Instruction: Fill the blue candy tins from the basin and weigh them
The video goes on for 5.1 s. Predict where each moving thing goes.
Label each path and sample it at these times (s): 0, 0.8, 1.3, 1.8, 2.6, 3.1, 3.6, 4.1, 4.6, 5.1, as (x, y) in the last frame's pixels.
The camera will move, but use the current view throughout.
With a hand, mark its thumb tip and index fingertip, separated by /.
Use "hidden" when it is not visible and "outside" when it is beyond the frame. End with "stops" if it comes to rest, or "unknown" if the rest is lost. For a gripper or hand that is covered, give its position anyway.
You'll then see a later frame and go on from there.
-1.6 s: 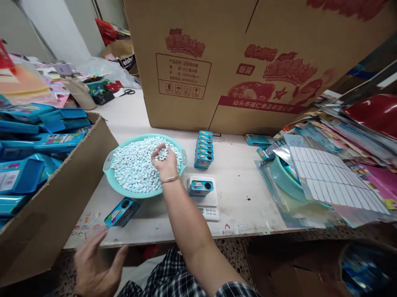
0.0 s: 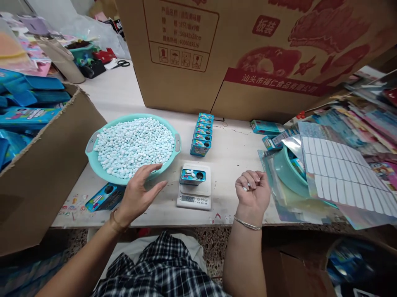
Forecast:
blue candy tin: (193, 177) (196, 176) (196, 176) (197, 177) (203, 159) (198, 154) stops
blue candy tin: (105, 198) (105, 198) (105, 198) (105, 198) (105, 198) (105, 198) (107, 201) (198, 178) stops
handful of candies: (249, 185) (232, 179) (237, 182) (237, 184) (241, 190) (242, 192) (227, 186) (238, 187) (240, 184) (230, 169)
left hand: (166, 182)/(165, 167) (189, 175)/(191, 171) (196, 166)/(198, 166) (201, 161)/(202, 162) (202, 163)/(206, 156) (185, 165)/(177, 135) (111, 206)/(103, 197) (199, 185)/(199, 171) (127, 199)/(118, 185) (182, 186)/(180, 165)
right hand: (261, 170)/(262, 176) (242, 166)/(239, 170) (245, 169)/(242, 175) (246, 171)/(243, 177) (249, 178)/(246, 184) (248, 181)/(247, 186) (230, 178)/(235, 180) (249, 176)/(243, 182) (251, 176)/(246, 178) (241, 157)/(232, 162)

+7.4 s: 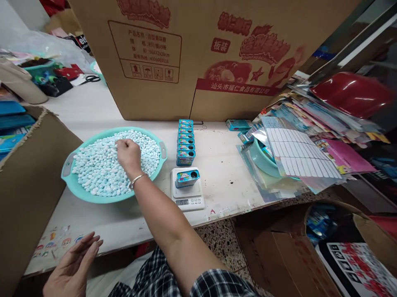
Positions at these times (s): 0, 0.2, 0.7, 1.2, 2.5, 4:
handful of candies: (123, 147) (133, 151) (211, 162) (204, 162) (217, 163) (219, 170)
left hand: (98, 243)/(98, 236) (103, 241)/(100, 236) (182, 189)/(179, 172) (196, 179)/(196, 170) (189, 183)/(190, 173) (184, 176)/(187, 180)
right hand: (120, 143)/(118, 145) (135, 143)/(135, 142) (217, 145)/(214, 151) (212, 149)/(204, 156) (221, 152)/(219, 157) (221, 158)/(220, 165)

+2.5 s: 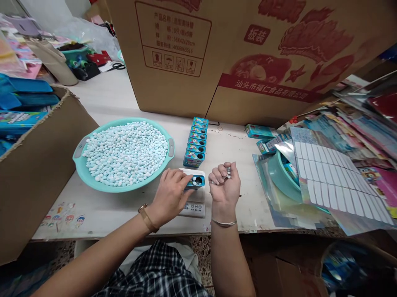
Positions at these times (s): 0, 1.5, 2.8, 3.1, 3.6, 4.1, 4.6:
blue candy tin: (195, 181) (196, 181) (192, 182) (204, 181) (205, 176) (193, 179) (191, 181)
handful of candies: (226, 173) (227, 182) (232, 180) (223, 184) (219, 182) (238, 187) (241, 192)
left hand: (191, 189)/(194, 178) (187, 181)/(189, 185) (190, 192)/(190, 171) (203, 186)/(209, 178) (206, 179)/(212, 173) (190, 189)/(187, 164) (165, 184)/(165, 171)
right hand: (234, 162)/(230, 167) (233, 169)/(230, 176) (236, 170)/(236, 174) (231, 179)/(230, 178) (226, 174)/(227, 174) (242, 176)/(242, 182) (248, 178)/(246, 185)

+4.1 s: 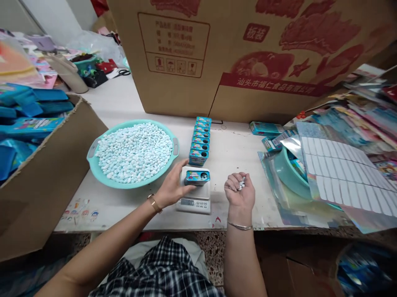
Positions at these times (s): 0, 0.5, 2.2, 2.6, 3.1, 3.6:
blue candy tin: (197, 177) (195, 179) (195, 179) (195, 179) (192, 168) (193, 166)
white digital scale: (195, 193) (195, 193) (193, 197) (174, 206) (171, 202) (171, 202)
left hand: (194, 186)/(190, 162) (169, 180)/(169, 169) (195, 194)/(179, 168) (174, 197)/(162, 176) (173, 203)/(164, 181) (200, 169)/(187, 161)
right hand: (245, 173)/(245, 178) (251, 175)/(249, 181) (221, 183)/(211, 172) (192, 191)/(192, 178) (193, 174)/(193, 163) (215, 136)/(216, 130)

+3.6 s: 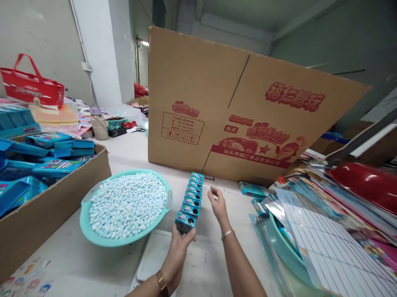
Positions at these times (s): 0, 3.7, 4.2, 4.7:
blue candy tin: (185, 222) (252, 215) (254, 219) (254, 219)
row of blue candy tins: (192, 199) (246, 197) stops
right hand: (208, 192)/(210, 187) (268, 212)/(268, 214) (242, 230)/(239, 228) unknown

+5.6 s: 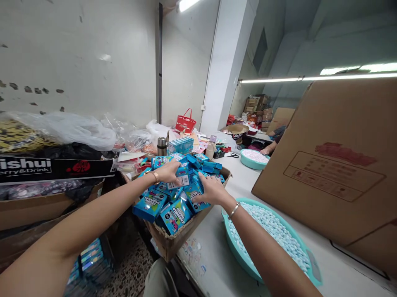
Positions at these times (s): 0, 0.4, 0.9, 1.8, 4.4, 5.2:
blue candy tin: (180, 178) (200, 225) (232, 280) (217, 253) stops
pair of blue candy tins: (198, 196) (237, 203) outside outside (240, 289) (268, 216)
left hand: (180, 184)/(182, 171) (201, 230)/(196, 216) (229, 273)/(240, 276) (211, 282)/(219, 289) outside/(221, 262) (260, 225)/(259, 211)
right hand: (192, 201)/(197, 173) (232, 212)/(246, 191) outside outside outside/(275, 279) (268, 208)/(266, 209)

